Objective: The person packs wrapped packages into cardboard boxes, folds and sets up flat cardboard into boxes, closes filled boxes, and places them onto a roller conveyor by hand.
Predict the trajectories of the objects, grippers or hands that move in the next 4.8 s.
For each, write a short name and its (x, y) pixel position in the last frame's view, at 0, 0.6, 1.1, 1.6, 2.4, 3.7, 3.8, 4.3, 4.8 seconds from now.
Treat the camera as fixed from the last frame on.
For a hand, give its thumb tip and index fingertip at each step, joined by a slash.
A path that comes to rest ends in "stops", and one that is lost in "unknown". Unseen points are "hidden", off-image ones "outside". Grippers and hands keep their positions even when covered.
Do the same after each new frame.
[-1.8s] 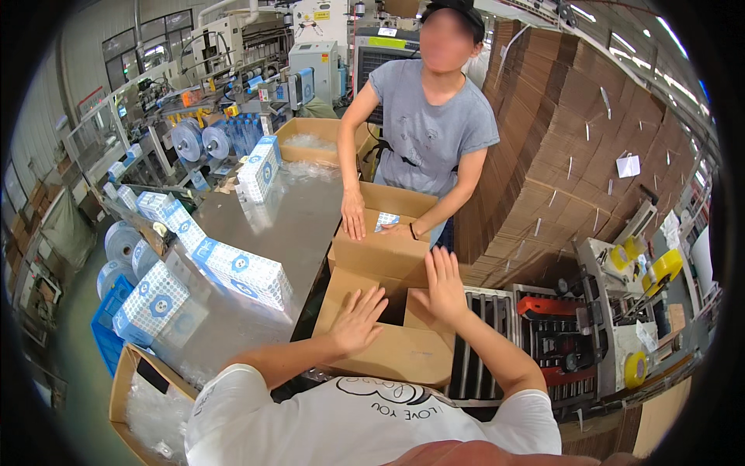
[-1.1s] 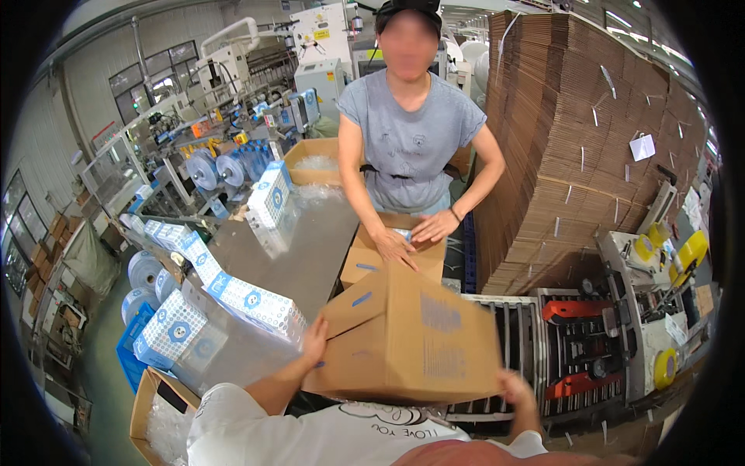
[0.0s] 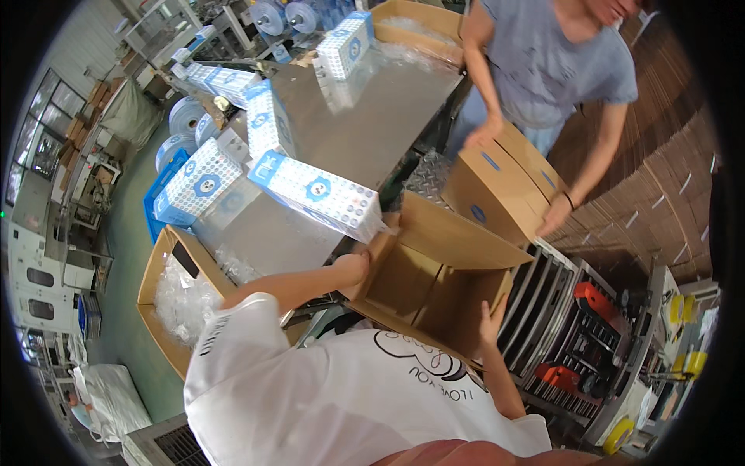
brown cardboard box: (436, 280) (418, 254) stops
blue and white tissue pack: (314, 196) (201, 205) (155, 174) (391, 211) (385, 275) (385, 275) (385, 275) hidden hidden
blue and white tissue pack: (268, 122) (268, 122) (302, 179) (335, 108) (413, 266) (413, 266) (413, 266) (413, 266) hidden
blue and white tissue pack: (233, 85) (233, 85) (233, 85) (233, 85) (233, 85) (286, 140) (265, 132) (402, 289) (391, 286)
blue and white tissue pack: hidden (175, 94) (175, 94) (175, 94) (260, 80) (310, 66) (367, 54) (543, 209) (432, 251)
left hand: (365, 272)/(367, 265) (250, 228)/(243, 190) (171, 195)/(186, 179) (364, 259)/(374, 215) (271, 119)/(263, 104) (257, 173)/(253, 142) (240, 152)/(251, 138) (402, 305)/(433, 286) (399, 312)/(414, 281)
right hand: (481, 303)/(502, 293) (350, 163)/(355, 148) (312, 187)/(307, 161) (400, 159)/(412, 75) (372, 234)/(371, 229) (382, 103)/(383, 42) (420, 90)/(465, 22) (548, 265)/(579, 230) (431, 259)/(420, 227)

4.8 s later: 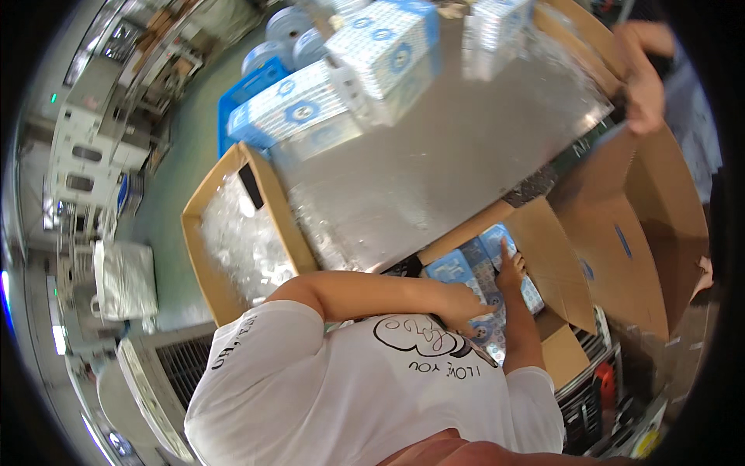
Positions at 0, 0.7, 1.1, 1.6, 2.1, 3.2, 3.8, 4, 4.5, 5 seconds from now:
brown cardboard box: (512, 291) (512, 291) (512, 291) (512, 291) (512, 291) (512, 291) (512, 291) (512, 291) (515, 299) (552, 330)
blue and white tissue pack: (393, 52) (393, 52) (393, 52) (393, 52) (393, 49) (389, 113) (568, 236) (482, 287) (500, 293) (500, 293)
blue and white tissue pack: (370, 35) (370, 35) (370, 35) (370, 35) (370, 35) (534, 111) (651, 388) (575, 276) (532, 276) (567, 325)
small clear plastic hook packet: hidden (312, 198) (304, 189) (487, 239) hidden hidden hidden hidden hidden hidden
small clear plastic hook packet: hidden (330, 220) (391, 216) (521, 257) hidden hidden hidden hidden hidden hidden
left hand: (463, 334)/(489, 306) (305, 212)/(305, 207) (296, 193)/(296, 187) (475, 234)/(482, 230) (381, 65)/(362, 49) (378, 138)/(365, 82) (513, 243)/(542, 202) (491, 295)/(520, 288) (502, 244)/(515, 222) (532, 258)/(530, 248)
right hand: (503, 274)/(509, 240) (343, 226)/(331, 221) (399, 214)/(396, 210) (528, 262)/(526, 250) (491, 211)/(491, 199) (563, 145)/(602, 86) unknown

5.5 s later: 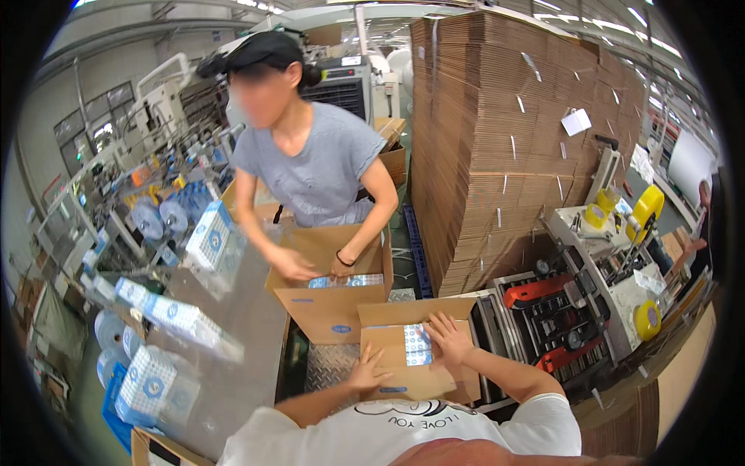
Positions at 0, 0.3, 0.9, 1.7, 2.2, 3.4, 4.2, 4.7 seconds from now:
brown cardboard box: (417, 352) (419, 355) (509, 314) (555, 312) (555, 312) hidden hidden hidden
brown cardboard box: hidden hidden hidden hidden hidden (393, 353) (422, 343) (392, 343)
left hand: (389, 370)/(382, 349) (371, 350)/(358, 335) (460, 332)/(436, 319) (396, 401)/(394, 399) (374, 411)/(373, 409) (303, 312)/(292, 300) (382, 341)/(363, 308) (374, 347)/(374, 348)
right hand: (434, 358)/(430, 320) (440, 368)/(450, 343) (495, 312)/(502, 296) (566, 373)/(563, 360) (664, 378)/(663, 376) (453, 359)/(469, 354) (450, 349)/(466, 336) (415, 372)/(414, 341)

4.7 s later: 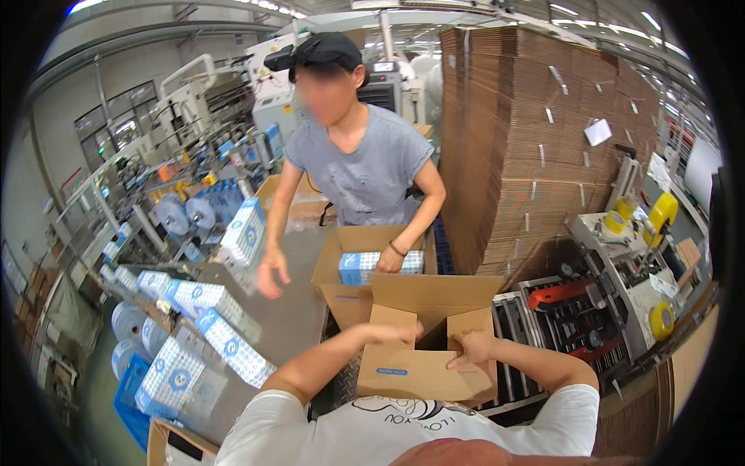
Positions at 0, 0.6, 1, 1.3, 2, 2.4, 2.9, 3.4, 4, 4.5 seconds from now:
brown cardboard box: (428, 340) (402, 350) (437, 340) (448, 341) (425, 354) (385, 359) (394, 374) stops
blue and white tissue pack: hidden hidden hidden (220, 330) (220, 330) (205, 333) (195, 383) (156, 381) (208, 318) (385, 393)
blue and white tissue pack: hidden hidden hidden hidden (184, 300) (184, 300) (184, 300) (224, 333) (286, 282) (379, 370)
left hand: (415, 340)/(413, 343) (344, 321)/(342, 304) (316, 332)/(327, 331) (349, 331)/(358, 334) (379, 384)/(367, 382) (251, 352)/(230, 334) (267, 398)/(259, 367) (236, 391)/(224, 368) (294, 362)/(285, 337) (372, 423)/(381, 401)
right hand: (453, 365)/(452, 336) (454, 334)/(462, 322) (510, 345)/(505, 347) (411, 368)/(408, 372) (466, 365)/(483, 342) (437, 376)/(443, 347) (248, 339)/(251, 341) (281, 330)/(257, 300) (305, 290)/(291, 243) (394, 387)/(373, 359)

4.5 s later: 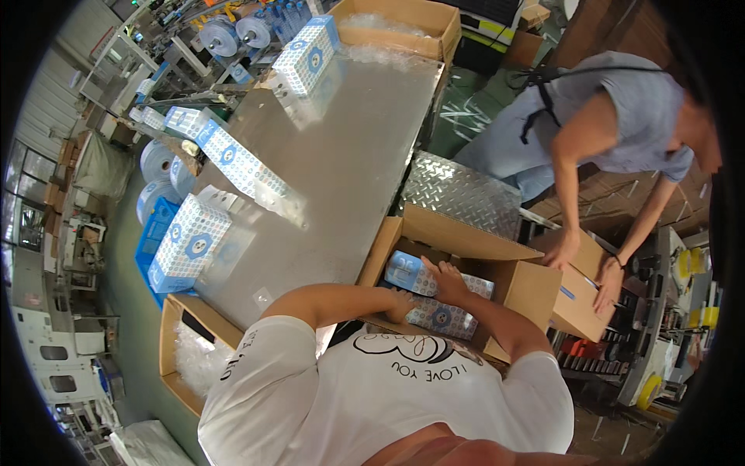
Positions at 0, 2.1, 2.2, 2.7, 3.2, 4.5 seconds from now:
blue and white tissue pack: (436, 277) hidden (421, 282) hidden hidden hidden
blue and white tissue pack: (239, 161) (480, 269) (445, 319) (430, 303) stops
blue and white tissue pack: (186, 120) (394, 172) (434, 241) (440, 267) hidden (435, 271)
left hand: (403, 328)/(419, 302) (397, 300)/(411, 259) (414, 322)/(442, 298) (400, 324)/(404, 303) (298, 335)/(279, 314) (230, 266)/(225, 260)
right hand: (439, 293)/(430, 254) (451, 223)/(446, 144) (476, 264)/(466, 220) (455, 273)/(439, 244) (273, 303)/(270, 296) (445, 272)/(442, 255)

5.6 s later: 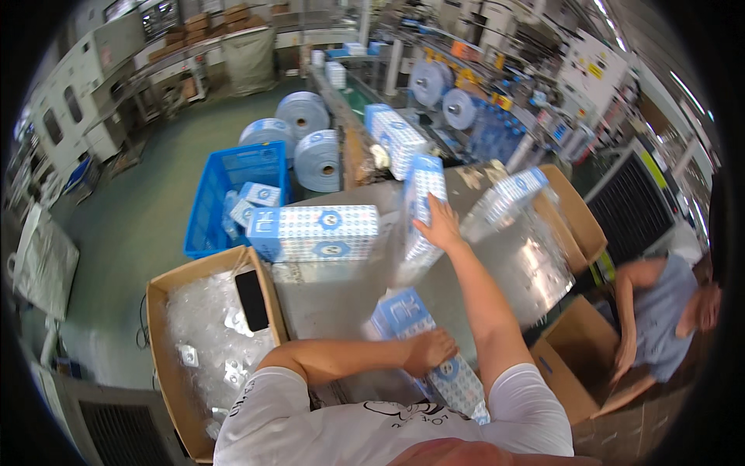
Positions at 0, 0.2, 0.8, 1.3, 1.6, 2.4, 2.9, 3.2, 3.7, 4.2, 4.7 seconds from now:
brown cardboard box: (495, 419) (495, 419) (495, 419) (495, 419) (495, 419) (511, 457) outside outside outside outside hidden
blue and white tissue pack: (431, 355) (397, 340) (417, 271) (468, 424) (465, 422) (483, 447) hidden hidden hidden hidden hidden
blue and white tissue pack: (424, 210) (421, 234) (509, 351) (596, 419) (508, 417) (522, 452) (522, 452) (522, 452) hidden hidden hidden
left hand: (429, 362)/(452, 345) (400, 361)/(426, 325) (380, 261)/(412, 256) (458, 435)/(490, 423) (448, 433)/(475, 421) (476, 384)/(470, 373) (489, 449)/(499, 433) (501, 436)/(507, 413) (503, 456)/(510, 432) outside/(547, 464) (457, 465)/(459, 461)
right hand: (419, 225)/(428, 199) (435, 270)/(438, 240) (507, 347)/(536, 303) (560, 448)/(601, 426) (487, 422)/(504, 401) outside outside outside/(543, 465) outside outside unknown

